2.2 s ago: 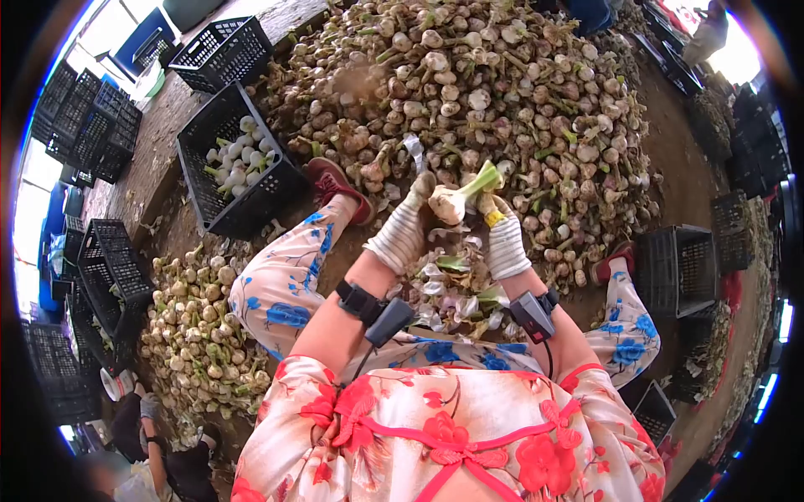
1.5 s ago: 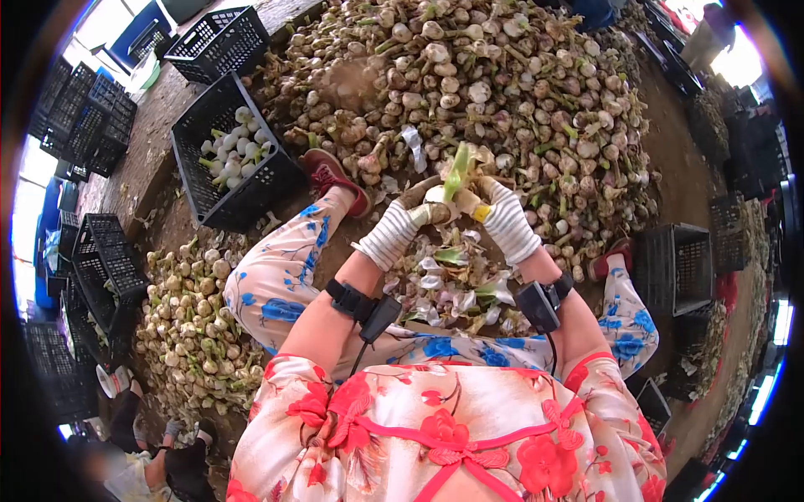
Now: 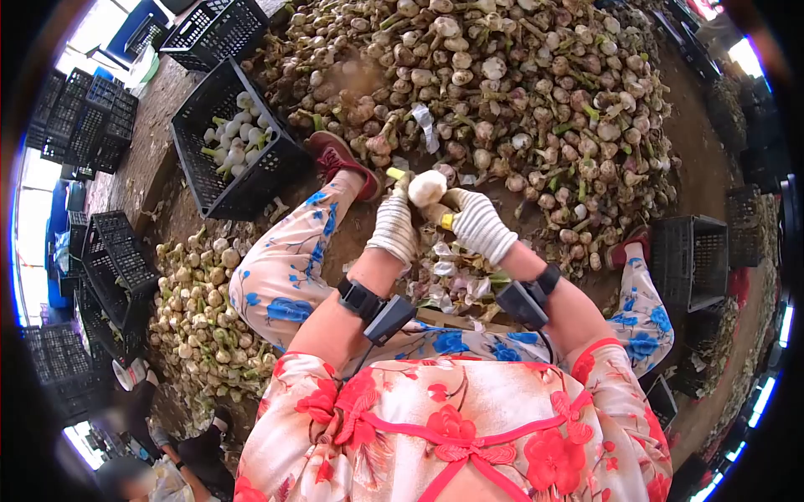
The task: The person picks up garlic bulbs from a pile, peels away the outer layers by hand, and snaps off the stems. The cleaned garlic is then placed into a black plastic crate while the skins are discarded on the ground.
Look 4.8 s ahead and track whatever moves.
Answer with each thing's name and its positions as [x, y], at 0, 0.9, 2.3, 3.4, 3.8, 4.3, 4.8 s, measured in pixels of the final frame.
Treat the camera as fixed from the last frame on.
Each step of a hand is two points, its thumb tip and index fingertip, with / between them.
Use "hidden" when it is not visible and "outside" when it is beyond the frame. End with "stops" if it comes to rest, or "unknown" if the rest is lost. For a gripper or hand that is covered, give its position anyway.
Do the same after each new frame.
white garlic bulb with green stem: hidden [449, 202] [464, 195] [423, 174] [410, 172] hidden hidden
left hand: [397, 173]/[415, 172] [425, 188]/[415, 181] [450, 181]/[458, 171] [398, 153]/[408, 149] [380, 159]/[401, 154] [358, 154]/[366, 158] [426, 164]/[425, 161]
right hand: [430, 213]/[431, 209] [449, 195]/[454, 190] [486, 179]/[478, 174] [484, 222]/[484, 217] [441, 222]/[438, 217] [446, 183]/[458, 167] [446, 168]/[446, 160]

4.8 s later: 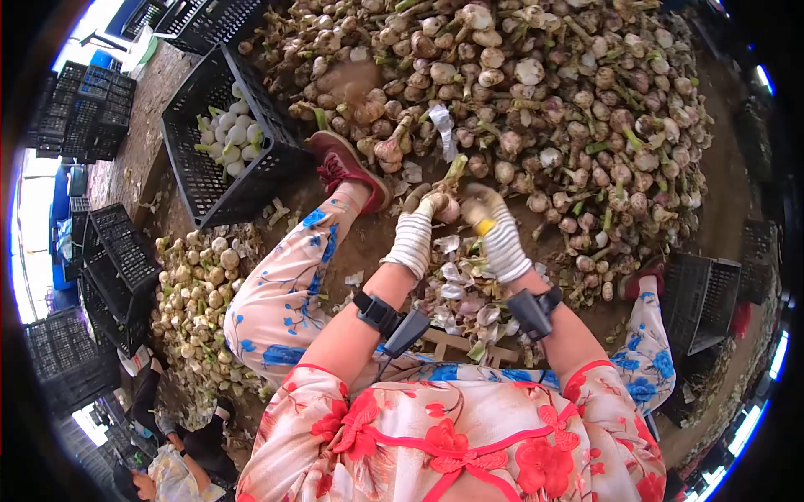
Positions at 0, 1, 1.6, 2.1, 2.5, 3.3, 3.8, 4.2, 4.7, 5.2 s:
pink garlic bulb: [445, 205] [490, 262] [460, 246] [480, 254] [480, 277] [446, 232] [417, 250] [405, 290] [419, 261] [340, 190]
left hand: [442, 197]/[441, 189] [479, 248]/[492, 234] [450, 266]/[456, 222] [463, 268]/[474, 225] [480, 292]/[490, 251] [417, 202]/[443, 210] [378, 213]/[411, 208] [350, 246]/[384, 229] [386, 205]/[419, 196] [297, 170]/[316, 172]
right hand: [466, 207]/[467, 191] [523, 253]/[517, 237] [531, 224]/[525, 215] [517, 256]/[515, 247] [516, 265]/[515, 258] [499, 275]/[500, 253] [466, 325]/[466, 307] [455, 304]/[463, 286] [448, 302]/[463, 281] [491, 274]/[495, 269]

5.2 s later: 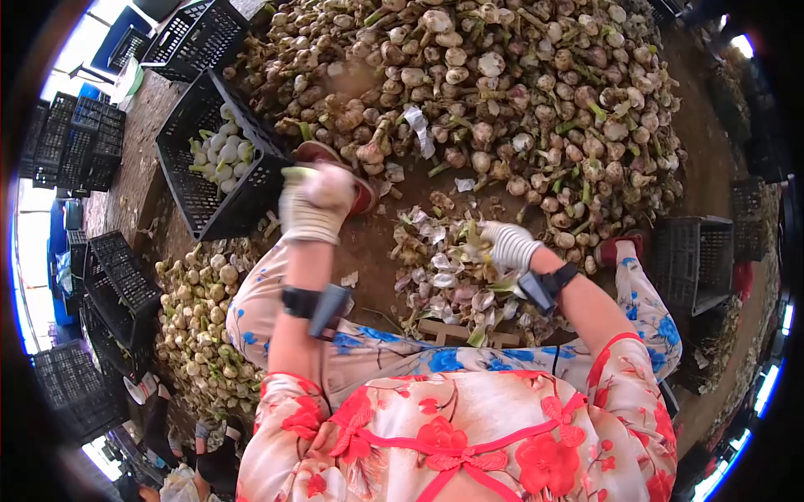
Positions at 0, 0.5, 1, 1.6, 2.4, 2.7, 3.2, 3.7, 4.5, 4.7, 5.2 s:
small white garlic bulb: hidden hidden hidden [450, 187] [439, 194] [427, 189] [456, 171] [480, 209] [477, 219] [461, 223] [443, 221]
left hand: [286, 169]/[304, 169] [349, 160]/[354, 162] [422, 170]/[438, 177] [421, 202]/[422, 199] [434, 198]/[415, 187] [434, 193]/[416, 175] [466, 183]/[451, 157] [503, 223]/[473, 177] [468, 204]/[474, 202] [469, 233]/[452, 204] [453, 227]/[455, 211]
right hand: [476, 251]/[480, 248] [478, 158]/[483, 158] [478, 208]/[480, 215] [457, 174]/[471, 177] [454, 180]/[463, 178] [446, 183]/[444, 187] [477, 168]/[471, 173] [507, 210]/[504, 202] [500, 213]/[496, 198] [493, 222]/[490, 211] [487, 209]/[484, 206]

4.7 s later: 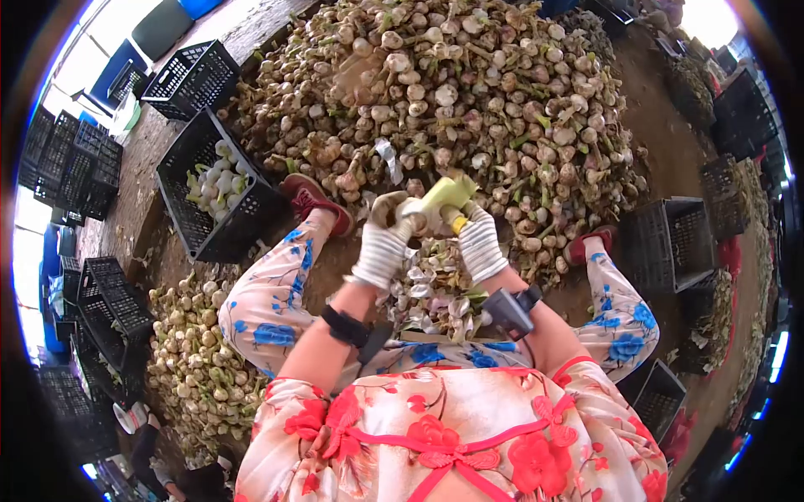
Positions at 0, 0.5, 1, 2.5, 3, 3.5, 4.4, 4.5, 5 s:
small white garlic bulb: [417, 213] [404, 217] [380, 197] hidden hidden hidden hidden hidden hidden
small white garlic bulb: hidden hidden hidden [416, 196] [429, 210] [420, 207] [408, 205] [409, 205] [396, 202]
left hand: [423, 218]/[409, 198] [408, 212]/[412, 204] [354, 186]/[374, 187] [420, 196]/[411, 182] [409, 190]/[436, 193] [395, 184]/[428, 186] [408, 204]/[412, 193] [408, 204]/[412, 193] [407, 195]/[403, 182]
right hand: [444, 210]/[442, 204] [443, 207]/[442, 207] [493, 246]/[487, 242] [429, 184]/[425, 188] [444, 196]/[440, 200] [444, 192]/[441, 193] [428, 195]/[426, 192] [427, 197]/[426, 193] [433, 198]/[427, 193]

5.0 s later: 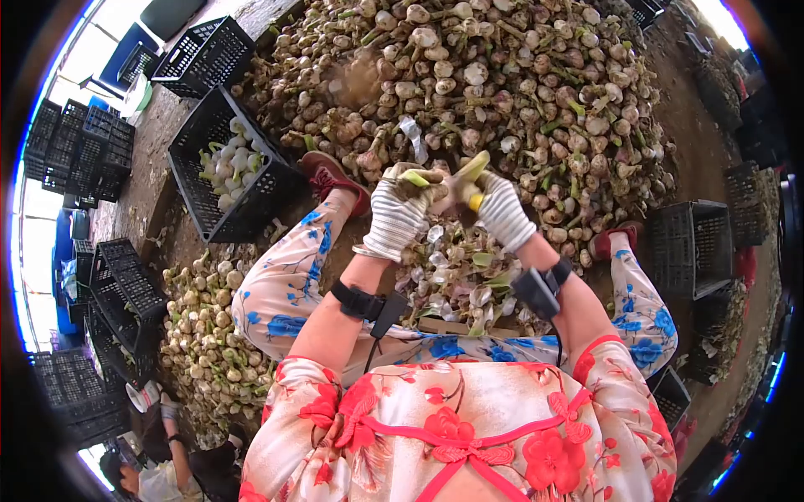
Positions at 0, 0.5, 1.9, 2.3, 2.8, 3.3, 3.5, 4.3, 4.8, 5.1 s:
small white garlic bulb: [425, 191] [407, 176] hidden hidden hidden hidden hidden hidden hidden hidden
white garlic bulb with green stem: hidden hidden [449, 191] [449, 201] [432, 197] [439, 199] [438, 198] [425, 202] [438, 204] [440, 209]
left hand: [437, 185]/[433, 170] [382, 166]/[392, 166] [453, 196]/[449, 171] [443, 200]/[457, 188] [402, 169]/[444, 182] [433, 202]/[435, 178] [434, 205]/[433, 179] [416, 193]/[420, 185] [439, 199]/[436, 189] [444, 204]/[440, 193]
right hand: [464, 187]/[458, 181] [484, 221]/[479, 216] [471, 186]/[466, 181] [472, 193]/[466, 193] [476, 197]/[470, 190] [472, 182]/[465, 175] [470, 183]/[462, 185] [465, 193]/[464, 187] [452, 208]/[465, 188] [468, 198]/[465, 183]

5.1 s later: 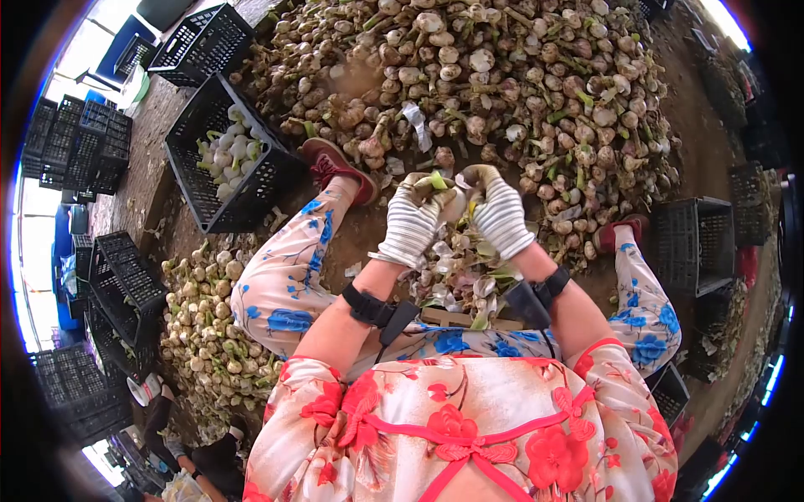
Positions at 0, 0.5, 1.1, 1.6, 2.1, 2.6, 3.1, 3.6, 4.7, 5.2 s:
white garlic bulb with green stem: [447, 198] [449, 189] [419, 206] [420, 208] [418, 170] [307, 143] [217, 176] stops
garlic bulb with thick green stem: [443, 157] [443, 157] [443, 157] [443, 157] [443, 157] [443, 157] [442, 152] [418, 168] [451, 193] [455, 186]
left hand: [452, 193]/[447, 182] [448, 191]/[446, 179] [451, 199]/[447, 190] [449, 190]/[449, 187] [387, 157]/[406, 155] [276, 145]/[296, 136] [389, 155]/[393, 163] [426, 169]/[410, 153] [435, 182]/[479, 177] [472, 202]/[440, 161]
right hand: [476, 188]/[473, 172] [459, 205]/[473, 196] [472, 212]/[473, 200] [494, 214]/[495, 205] [539, 194]/[524, 195] [468, 215]/[472, 210] [443, 163]/[447, 146] [431, 154]/[430, 166] [491, 170]/[485, 173] [478, 179]/[473, 172]

